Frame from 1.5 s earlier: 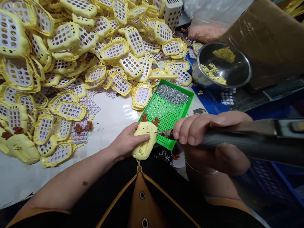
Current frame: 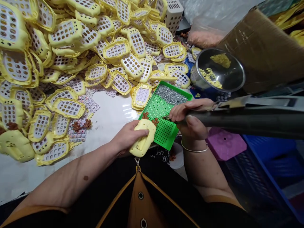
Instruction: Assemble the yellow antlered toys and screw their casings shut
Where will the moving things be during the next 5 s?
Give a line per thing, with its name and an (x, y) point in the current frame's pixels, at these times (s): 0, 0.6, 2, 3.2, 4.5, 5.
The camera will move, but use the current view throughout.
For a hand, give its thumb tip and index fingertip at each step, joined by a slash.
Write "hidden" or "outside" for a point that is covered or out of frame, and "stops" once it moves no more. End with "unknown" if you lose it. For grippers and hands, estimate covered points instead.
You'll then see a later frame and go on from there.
yellow antlered toy phone: (143, 137) (143, 138) (142, 135) (137, 124) (136, 120) (136, 119)
dark electric screwdriver: (233, 118) (227, 116) (233, 124) (237, 173) (213, 122) (216, 113)
left hand: (151, 131)/(150, 126) (153, 134)/(151, 129) (150, 130)/(148, 123) (143, 122)/(137, 113) (141, 115)/(135, 109) (139, 114)/(135, 108)
right hand: (188, 119)/(190, 108) (186, 119)/(188, 107) (212, 130)/(212, 117) (220, 181)/(210, 156) (189, 130)/(188, 116) (175, 116)/(176, 106)

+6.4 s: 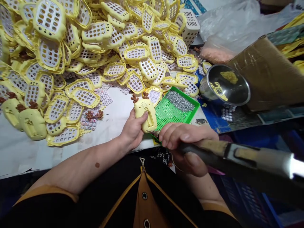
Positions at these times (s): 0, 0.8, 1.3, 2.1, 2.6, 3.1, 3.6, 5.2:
yellow antlered toy phone: (145, 115) (139, 131) (120, 194) (69, 179) (82, 165) (88, 161) (91, 158) (123, 148)
dark electric screwdriver: (228, 157) outside outside outside outside hidden hidden hidden
left hand: (149, 112)/(144, 105) (140, 127)/(134, 119) (117, 213)/(122, 175) (38, 200)/(56, 165) (59, 160)/(75, 140) (71, 152)/(83, 140) (76, 165)/(89, 137) (124, 146)/(127, 136)
right hand: (185, 159)/(185, 143) outside/(172, 222) unknown

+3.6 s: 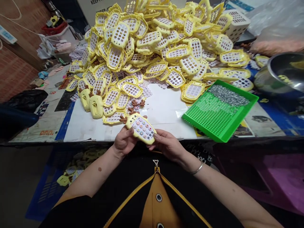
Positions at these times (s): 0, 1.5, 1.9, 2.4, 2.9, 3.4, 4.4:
yellow antlered toy phone: (141, 129) (168, 127) (168, 126) (174, 126) (177, 126) stops
dark electric screwdriver: hidden hidden outside outside (299, 108) (256, 96) (253, 101)
left hand: (136, 127)/(138, 113) (170, 123)/(171, 118) (172, 123)/(173, 118) (180, 126)/(178, 120) (186, 127)/(184, 120) (186, 125)/(184, 120) (185, 127)/(183, 123)

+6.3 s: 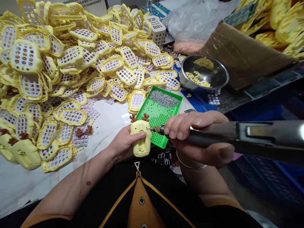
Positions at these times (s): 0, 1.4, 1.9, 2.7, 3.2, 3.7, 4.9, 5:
yellow antlered toy phone: (141, 137) (137, 137) (136, 138) (134, 136) stops
dark electric screwdriver: (230, 136) (221, 140) (217, 133) (226, 141) (223, 143) (224, 142) (220, 134) (222, 133)
left hand: (149, 133)/(148, 129) (146, 132)/(139, 126) (145, 132)/(139, 125) (142, 131)/(137, 126) (144, 132)/(138, 122) (143, 133)/(138, 125) stops
right hand: (226, 152)/(204, 130) (198, 147)/(180, 127) (197, 144)/(182, 132) (216, 154)/(196, 132) (193, 150)/(180, 137) (196, 153)/(181, 136) (193, 152)/(178, 139) (192, 153)/(178, 138)

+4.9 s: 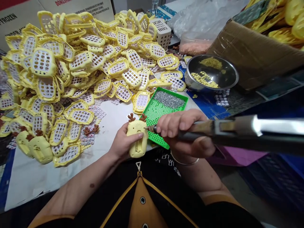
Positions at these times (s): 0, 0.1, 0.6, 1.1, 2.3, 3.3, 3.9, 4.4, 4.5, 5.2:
yellow antlered toy phone: (137, 137) (138, 136) (136, 134) (137, 134) (149, 139) (130, 128) (130, 126) stops
dark electric screwdriver: (223, 132) (225, 132) (225, 147) (220, 157) (250, 130) (213, 166) (218, 161) (213, 156) (216, 153) (216, 147)
left hand: (146, 133)/(141, 125) (147, 133)/(142, 126) (143, 130)/(140, 122) (146, 131)/(138, 121) (147, 146)/(162, 133) (135, 124)/(136, 119) (131, 121)/(137, 118) (138, 126)/(139, 118) (136, 123)/(137, 117) (137, 125)/(136, 115)
right hand: (196, 149)/(182, 137) (195, 150)/(182, 137) (213, 165)/(188, 135) (179, 160)/(173, 143) (245, 141)/(216, 123) (183, 172)/(171, 150) (214, 179)/(189, 147) (188, 166)/(177, 150) (203, 164)/(184, 143) (195, 153)/(182, 142)

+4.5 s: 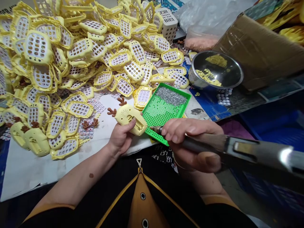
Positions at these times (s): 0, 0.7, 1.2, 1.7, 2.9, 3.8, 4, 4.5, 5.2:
yellow antlered toy phone: (131, 120) (131, 119) (129, 119) (132, 120) (138, 122) (135, 121) (135, 122) (134, 120) (120, 123)
dark electric screwdriver: (228, 151) (228, 144) (229, 141) (222, 143) hidden (233, 173) (236, 174) (233, 170) (232, 101)
left hand: (138, 118)/(138, 112) (138, 120)/(138, 110) (134, 117)/(135, 108) (137, 120)/(136, 108) (141, 120)/(145, 115) (139, 119)/(142, 112) (139, 118)/(140, 111) (139, 118)/(139, 109) (124, 122)/(125, 113)
right hand: (213, 162)/(191, 139) (205, 150)/(189, 138) (212, 151)/(191, 127) (194, 149)/(183, 137) unknown

